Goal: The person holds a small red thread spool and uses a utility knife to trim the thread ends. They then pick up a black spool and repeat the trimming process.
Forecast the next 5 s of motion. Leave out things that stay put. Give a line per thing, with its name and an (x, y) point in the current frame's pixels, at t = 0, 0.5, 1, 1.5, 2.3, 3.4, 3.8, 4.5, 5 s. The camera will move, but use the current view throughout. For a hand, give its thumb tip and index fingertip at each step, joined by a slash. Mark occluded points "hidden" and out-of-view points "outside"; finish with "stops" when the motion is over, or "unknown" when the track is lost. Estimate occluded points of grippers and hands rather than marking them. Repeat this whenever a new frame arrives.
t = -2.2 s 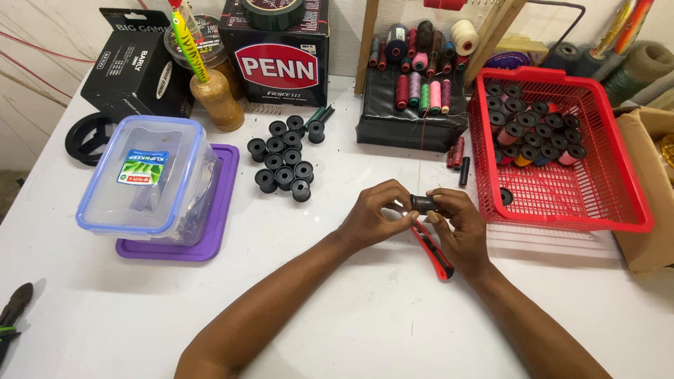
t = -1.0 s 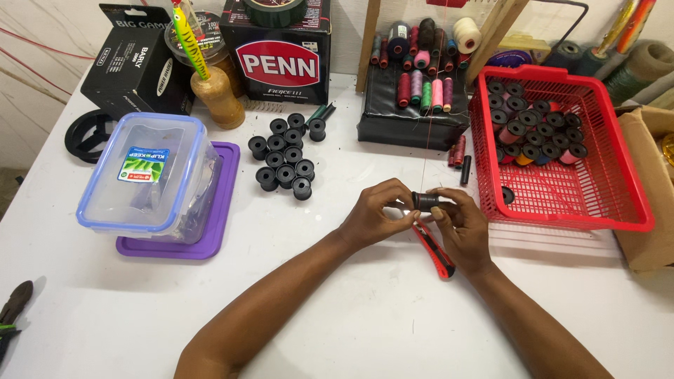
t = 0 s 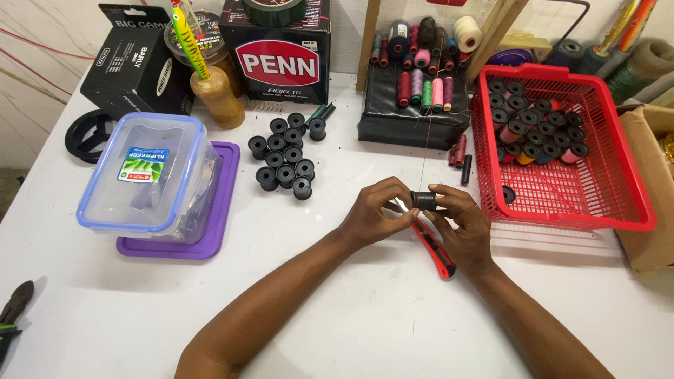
left hand: (419, 211)/(410, 207) (419, 213)/(410, 209) (419, 211)/(411, 207) (418, 210)/(410, 207) (419, 213)/(413, 210) (417, 208)/(415, 179) (419, 213)/(415, 204) stops
right hand: (427, 211)/(437, 201) (423, 213)/(435, 209) (425, 209)/(435, 209) (432, 176)/(419, 179) (413, 177)/(414, 182) (423, 175)/(424, 180) stops

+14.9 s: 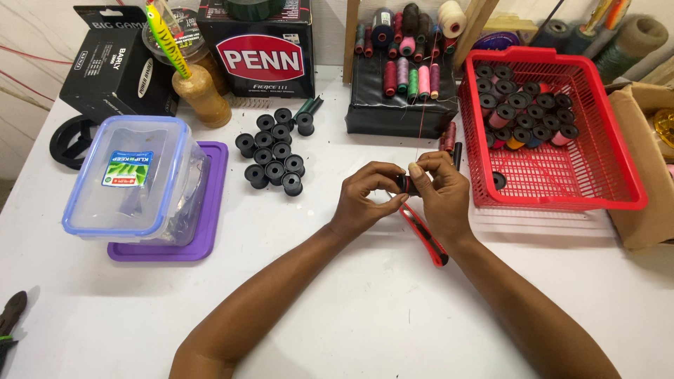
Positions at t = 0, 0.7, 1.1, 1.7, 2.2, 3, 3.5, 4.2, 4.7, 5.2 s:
left hand: (409, 195)/(398, 191) (410, 200)/(403, 196) (410, 199)/(394, 187) (408, 199)/(393, 195) (410, 198)/(392, 182) (414, 203)/(395, 178) (409, 196)/(393, 176) (411, 203)/(398, 179) (410, 200)/(395, 171) (410, 200)/(399, 177)

